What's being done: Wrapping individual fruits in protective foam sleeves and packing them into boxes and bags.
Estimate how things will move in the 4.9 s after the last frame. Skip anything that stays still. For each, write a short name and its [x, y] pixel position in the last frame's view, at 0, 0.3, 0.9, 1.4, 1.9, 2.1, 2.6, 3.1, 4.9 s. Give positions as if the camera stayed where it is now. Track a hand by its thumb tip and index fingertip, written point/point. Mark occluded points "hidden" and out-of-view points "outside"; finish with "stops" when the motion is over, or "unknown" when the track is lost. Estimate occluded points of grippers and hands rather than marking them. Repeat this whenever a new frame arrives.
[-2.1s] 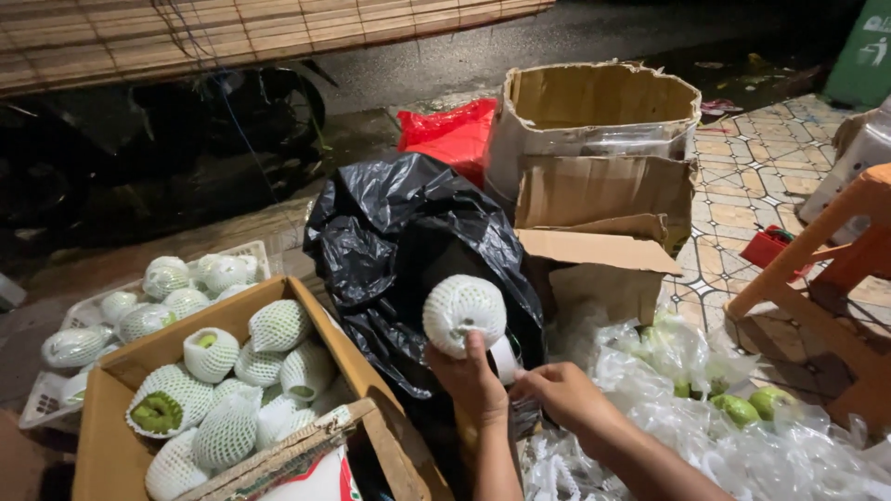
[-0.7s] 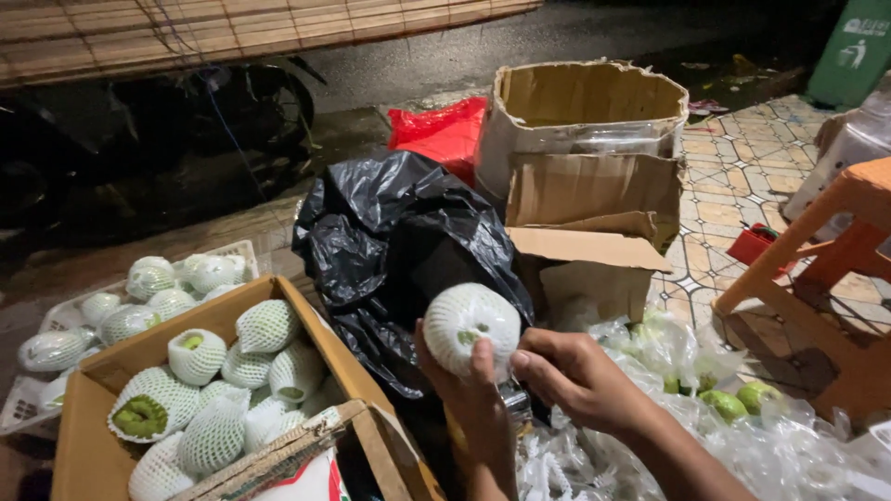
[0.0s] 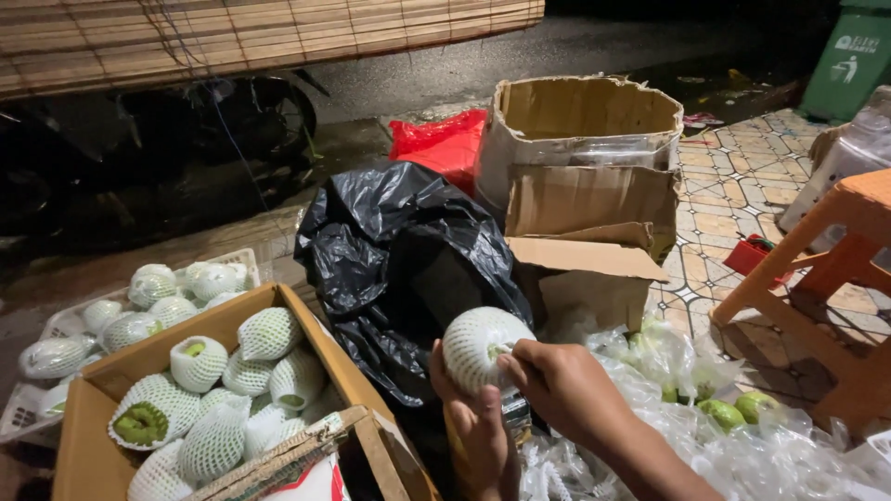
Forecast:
plastic-wrapped guava in foam net: [486, 351] [485, 354] [484, 364] [496, 365] [500, 370] [503, 368] [495, 368] [500, 370] [53, 390]
left hand: [489, 386]/[435, 347] [511, 386]/[440, 352] [479, 378]/[439, 361] [493, 387]/[450, 364] [484, 395]/[452, 366] [476, 391]/[454, 366] [491, 373]/[444, 360] [456, 394]/[446, 364] [17, 375]/[43, 397]
right hand: [505, 363]/[530, 384] [499, 366]/[523, 389] [517, 382]/[530, 411] [513, 388]/[546, 417] [517, 392]/[564, 399] [547, 373]/[561, 387] [508, 383]/[562, 390] [538, 396]/[568, 390] unknown

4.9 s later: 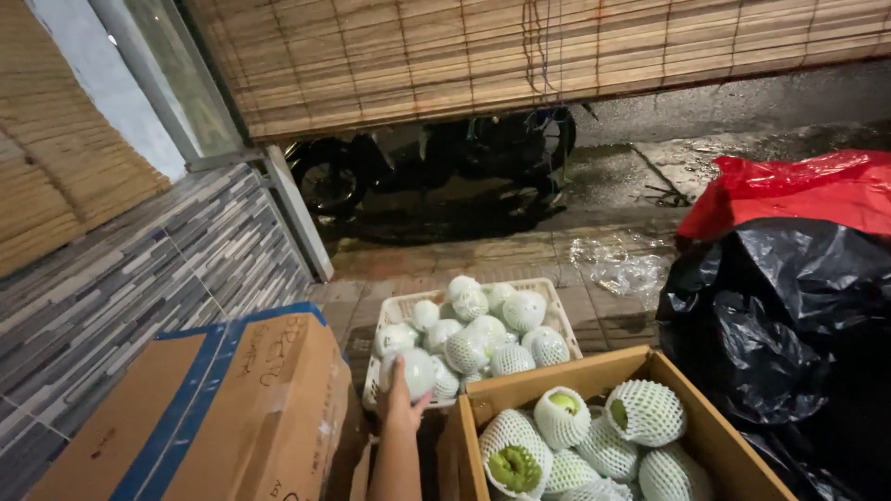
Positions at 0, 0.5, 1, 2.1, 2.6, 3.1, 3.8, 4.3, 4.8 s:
plastic-wrapped guava in foam net: [411, 373] [411, 344] stops
green guava in loose foam net: [599, 494] [599, 494] [599, 494] [578, 499] outside outside outside outside outside
left hand: [399, 354]/[398, 374] [359, 361]/[358, 355] outside outside/[567, 461] outside unknown

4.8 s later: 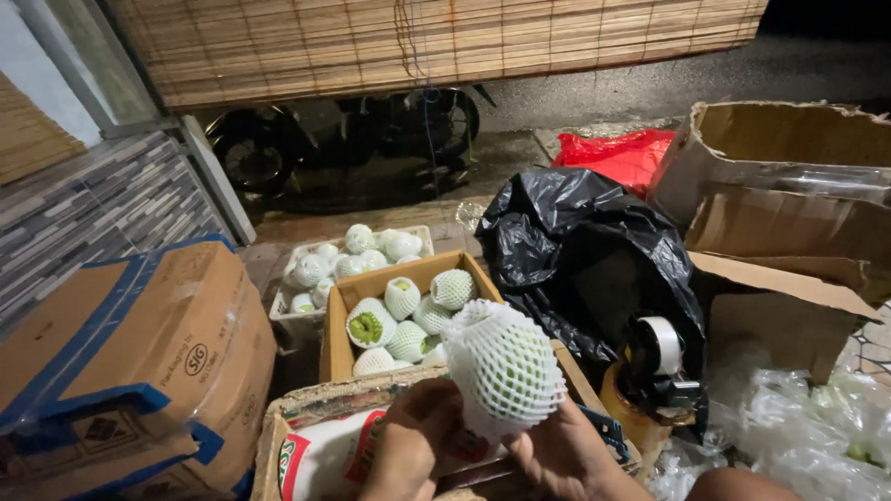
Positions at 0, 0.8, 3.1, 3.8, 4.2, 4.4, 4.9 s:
green guava in loose foam net: [505, 369] [451, 388] [480, 390] [461, 388] [478, 377] [475, 383] [492, 381]
left hand: [466, 394]/[462, 391] [410, 361]/[442, 349] [419, 378]/[431, 371] [414, 364]/[463, 356] [466, 405]/[404, 343] [451, 398]/[448, 385] [474, 443]/[444, 355]
right hand: [542, 374]/[501, 368] [500, 400]/[501, 358] [488, 461]/[481, 415] [495, 400]/[480, 364] [491, 395]/[501, 350] [485, 405]/[500, 354] [515, 382]/[506, 350]

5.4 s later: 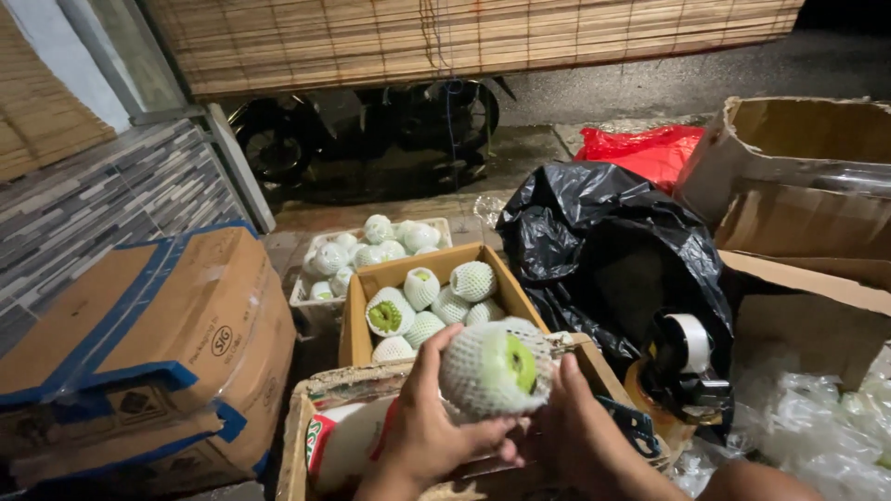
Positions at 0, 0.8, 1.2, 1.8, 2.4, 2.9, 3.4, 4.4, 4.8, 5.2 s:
green guava in loose foam net: [497, 369] [507, 422] [594, 321] [661, 301] [679, 313] [670, 307] [648, 306] [642, 307] [677, 301] [669, 302]
Bliss cling film roll: [439, 431] [439, 431] [439, 431] [439, 431] [439, 431] [448, 418] [452, 427] [462, 411] stops
small dark blue cutter: [632, 426] [632, 426] [632, 426] [632, 426] [632, 426] [632, 426] [634, 423] [638, 418] [654, 372] hidden
left hand: [508, 426]/[458, 332] [493, 384]/[495, 395] [409, 365]/[401, 357] [368, 378]/[376, 388] [338, 378]/[349, 385] [375, 392]/[383, 389] [374, 374]/[377, 385] [604, 459]/[602, 395] [639, 402]/[644, 351] [591, 419]/[577, 406]
right hand: [566, 356]/[500, 358] [524, 467]/[504, 371] [631, 309]/[594, 300] [707, 288]/[668, 275] [718, 290]/[691, 291] [714, 284]/[685, 282] [689, 288]/[647, 278] [696, 293]/[638, 277] [737, 291]/[677, 274] [725, 290]/[664, 270]

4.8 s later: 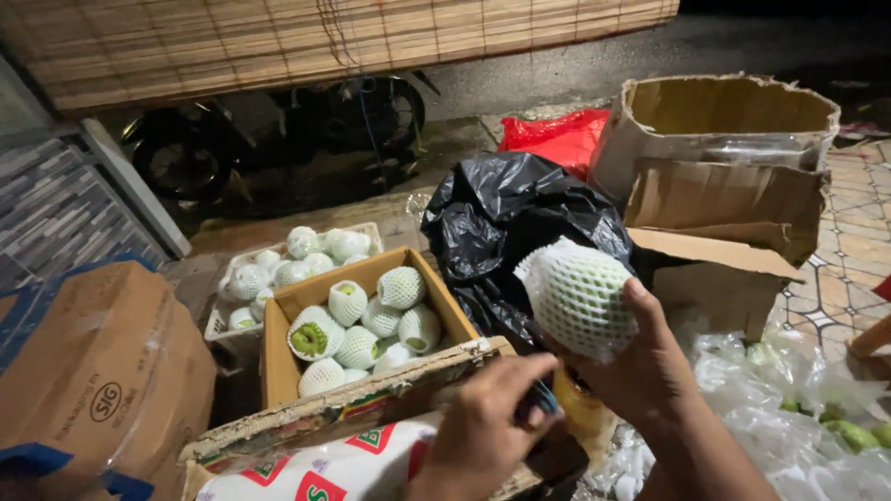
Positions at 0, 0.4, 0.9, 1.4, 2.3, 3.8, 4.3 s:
green guava in loose foam net: [581, 298] [573, 300] [565, 302] [544, 313] [459, 404] [498, 336] [508, 333]
Bliss cling film roll: [341, 470] [341, 470] [341, 470] [365, 489] outside [347, 484] [353, 475]
small dark blue cutter: [539, 401] hidden hidden hidden hidden [539, 449] [539, 449]
left hand: [554, 410]/[553, 356] [517, 427]/[504, 414] [430, 392]/[452, 356] [329, 439]/[347, 436] [311, 423]/[305, 436] [379, 435]/[394, 404] [422, 433]/[432, 425]
right hand: [632, 284]/[580, 268] [620, 284]/[567, 265] [618, 286]/[561, 269] [585, 295]/[542, 277] [489, 397]/[420, 375] [537, 321]/[492, 302] [544, 321]/[499, 297]

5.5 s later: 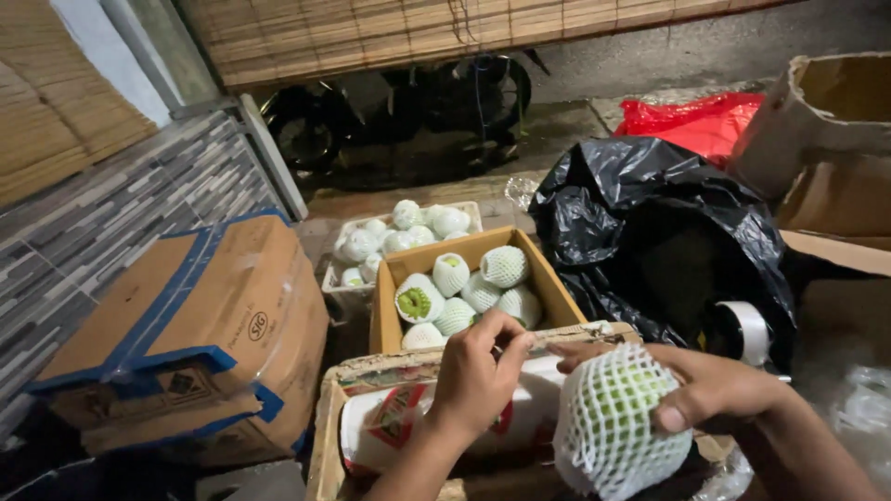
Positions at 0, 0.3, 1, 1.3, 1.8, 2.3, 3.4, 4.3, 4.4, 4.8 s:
green guava in loose foam net: [622, 419] [608, 398] [600, 347] [608, 341] [633, 343] [620, 322] [633, 332] [528, 420] [526, 419] [506, 409]
Bliss cling film roll: [480, 422] [476, 421] [497, 413] [487, 418] [477, 416] [487, 425] [497, 427] [498, 407] stops
left hand: [529, 336]/[520, 345] [522, 345]/[521, 349] [409, 394]/[396, 407] [392, 365]/[389, 383] [381, 323]/[384, 333] [478, 359]/[475, 357] [542, 344]/[543, 312] [527, 264]/[531, 269] [530, 260]/[532, 271] [559, 306]/[559, 305]
right hand: [666, 422]/[586, 376] [642, 391]/[580, 367] [636, 325]/[578, 324] [645, 317]/[591, 315] [690, 320]/[581, 307] [681, 298]/[602, 294] [719, 298]/[610, 274] [554, 401]/[526, 400] [552, 391]/[531, 417] [525, 373]/[501, 400]

